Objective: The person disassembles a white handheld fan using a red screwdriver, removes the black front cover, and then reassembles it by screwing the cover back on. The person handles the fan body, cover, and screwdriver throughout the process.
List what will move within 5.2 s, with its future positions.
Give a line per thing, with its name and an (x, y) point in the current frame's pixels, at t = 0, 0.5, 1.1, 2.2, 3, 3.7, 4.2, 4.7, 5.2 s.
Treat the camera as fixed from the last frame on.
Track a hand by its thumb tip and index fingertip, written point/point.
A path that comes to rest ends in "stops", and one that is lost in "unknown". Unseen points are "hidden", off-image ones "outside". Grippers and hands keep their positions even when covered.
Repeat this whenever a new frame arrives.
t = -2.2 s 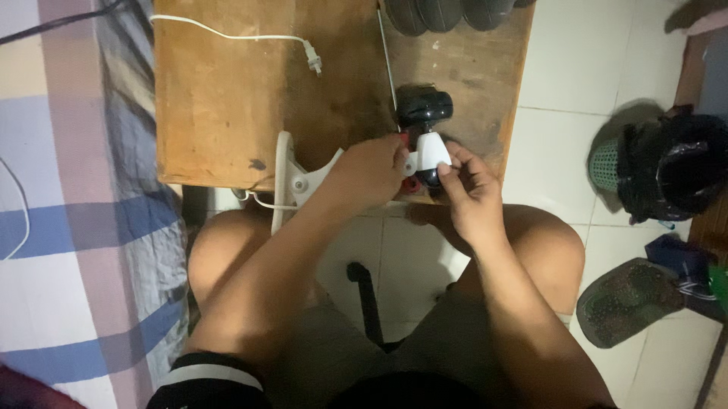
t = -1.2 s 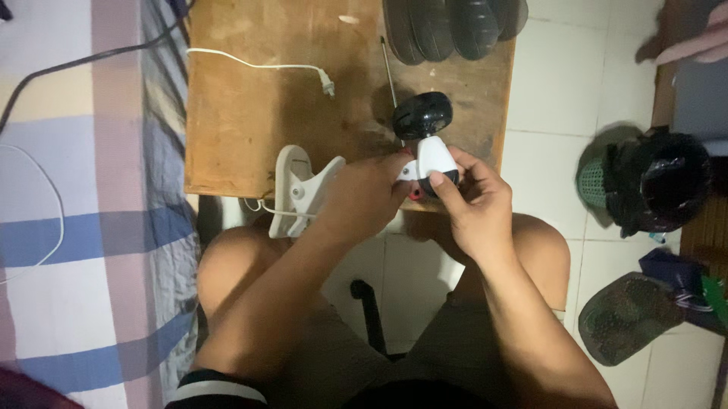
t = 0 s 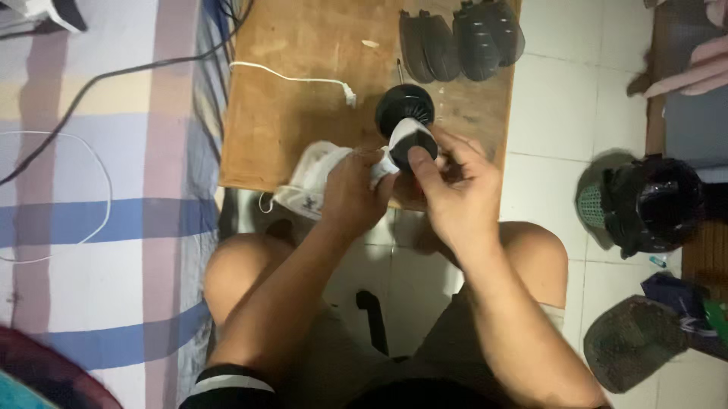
white clip fan with black motor head: (387, 165) (382, 162) (354, 176) (379, 184) (388, 177) (416, 151) (411, 158) (414, 152) (416, 149)
small metal screw: hidden hidden (481, 93) (385, 151) (396, 139) (435, 153) (424, 156) (430, 152) hidden
left hand: (394, 177)/(380, 153) (394, 168)/(376, 134) (347, 155)/(338, 144) (370, 154)/(370, 140) (387, 152)/(386, 137) (429, 160)/(417, 136) (408, 149)/(409, 143) stops
right hand: (415, 156)/(427, 132) (420, 137)/(419, 106) (485, 96)/(479, 94) (397, 164)/(404, 154) (401, 156)/(418, 158) (443, 152)/(450, 149) (431, 156)/(439, 153) (435, 160)/(438, 149) (429, 157)/(434, 155)

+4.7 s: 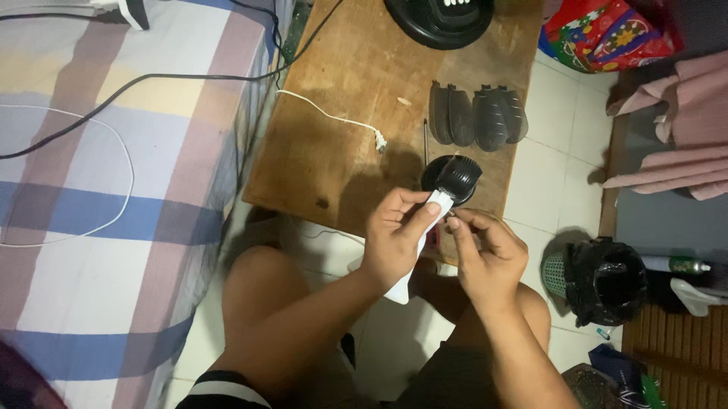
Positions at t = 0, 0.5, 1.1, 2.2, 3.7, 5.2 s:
white clip fan with black motor head: (436, 211) (437, 209) (438, 212) (376, 206) (403, 210) (415, 204)
red-handled screwdriver: (425, 153) (425, 153) (425, 153) (478, 254) (508, 283) (501, 288)
left hand: (432, 208)/(434, 201) (432, 211)/(435, 203) (434, 215)/(437, 207) (373, 173)/(377, 168) (411, 183)/(412, 181) (421, 195)/(421, 189)
right hand: (454, 222)/(457, 212) (450, 218)/(454, 217) (451, 224)/(459, 219) (486, 283)/(486, 270) (538, 327)/(538, 308) (531, 328)/(530, 313)

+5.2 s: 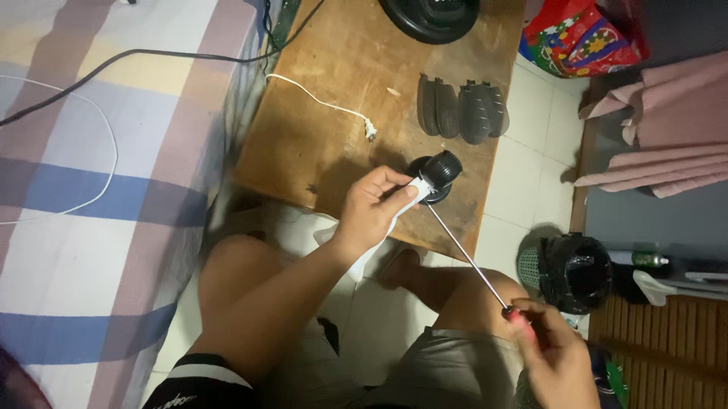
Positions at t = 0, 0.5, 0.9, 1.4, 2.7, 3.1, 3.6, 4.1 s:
right hand: (514, 321)/(513, 308) (494, 331)/(517, 311) (504, 316)/(515, 306) (505, 314)/(516, 306) (517, 306)/(520, 301) (506, 306)/(513, 304) (507, 300)/(513, 293) (513, 304)/(514, 296)

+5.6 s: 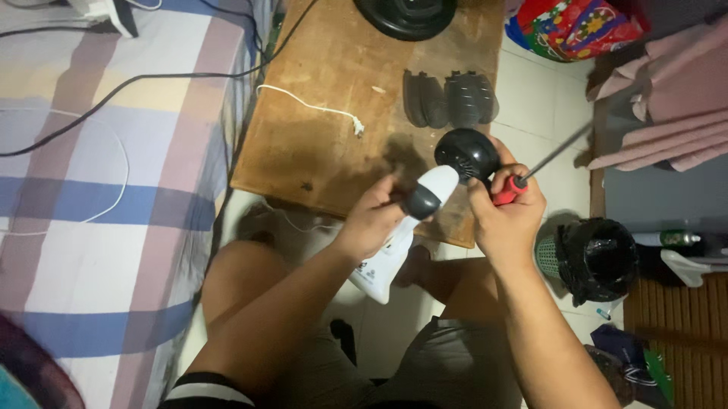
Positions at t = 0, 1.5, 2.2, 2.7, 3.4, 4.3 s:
white clip fan with black motor head: (416, 211) (414, 194) (391, 197) (383, 193) (382, 202) (388, 203)
red-handled screwdriver: (539, 166) (521, 129) (484, 171) (477, 263) (477, 259) (497, 247)
left hand: (414, 205)/(417, 191) (417, 196)/(426, 190) (378, 172)/(403, 172) (367, 155)/(394, 169) (375, 154)/(399, 167) (392, 166)/(405, 186)
right hand: (473, 181)/(496, 190) (453, 163)/(477, 171) (459, 178)/(476, 176) (501, 311)/(508, 281) (503, 303)/(511, 278) (531, 279)/(547, 264)

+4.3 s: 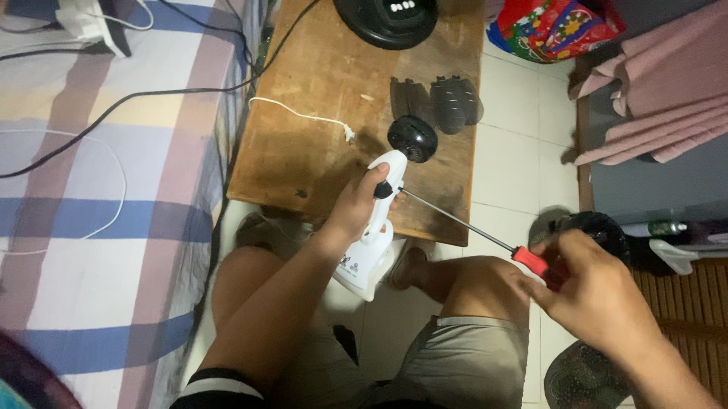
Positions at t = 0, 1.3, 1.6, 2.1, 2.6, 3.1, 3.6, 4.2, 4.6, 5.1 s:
white clip fan with black motor head: (382, 202) (382, 210) (383, 210) (376, 205) (371, 205) (372, 208) (373, 208) (378, 210) (366, 228) (376, 233)
red-handled screwdriver: (489, 236) (473, 232) (478, 239) (462, 226) (454, 231) (461, 242) (474, 254) (470, 219) (427, 210) (423, 222)
left hand: (383, 166)/(398, 185) (390, 177)/(401, 193) (392, 180)/(401, 198) (373, 166)/(391, 182) (381, 174)/(387, 185) (383, 179)/(389, 190) (384, 182)/(389, 195) (375, 192)/(375, 183) (363, 201)/(372, 198) (385, 244)/(377, 199)
right hand: (524, 265)/(539, 249) (514, 271)/(492, 234) (500, 270)/(497, 249) (497, 270)/(488, 231) (501, 281)/(469, 236) (487, 266)/(470, 248) (499, 269)/(475, 256) (409, 254)/(423, 247) (371, 257)/(384, 235) (388, 257)/(397, 236)

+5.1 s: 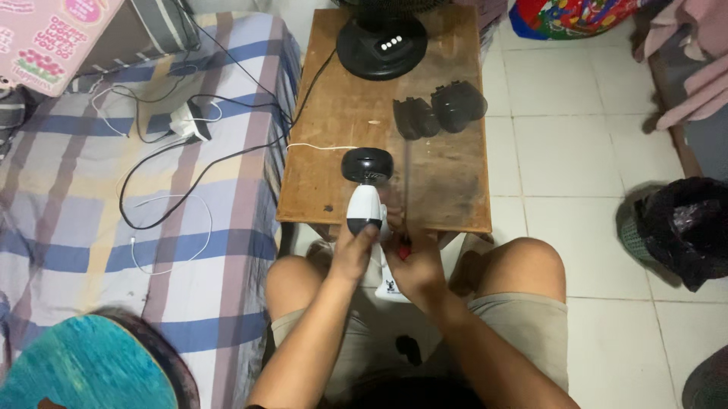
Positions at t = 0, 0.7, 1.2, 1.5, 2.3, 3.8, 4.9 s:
white clip fan with black motor head: (369, 222) (348, 231) (347, 234) (348, 233) (349, 231) (375, 231) (340, 219)
red-handled screwdriver: (406, 207) (444, 255) (444, 254) (450, 254) (448, 248) (402, 222) (448, 265)
left hand: (371, 226)/(372, 198) (312, 183)/(355, 191) (317, 185)/(361, 195) (320, 184)/(358, 189) (335, 194)/(363, 196) (368, 211)/(394, 211) (297, 185)/(345, 189)
right hand: (383, 239)/(386, 221) (500, 312)/(480, 271) (502, 306)/(478, 263) (513, 297)/(481, 261) (520, 296)/(470, 247) (382, 259)/(396, 260) (497, 312)/(486, 279)

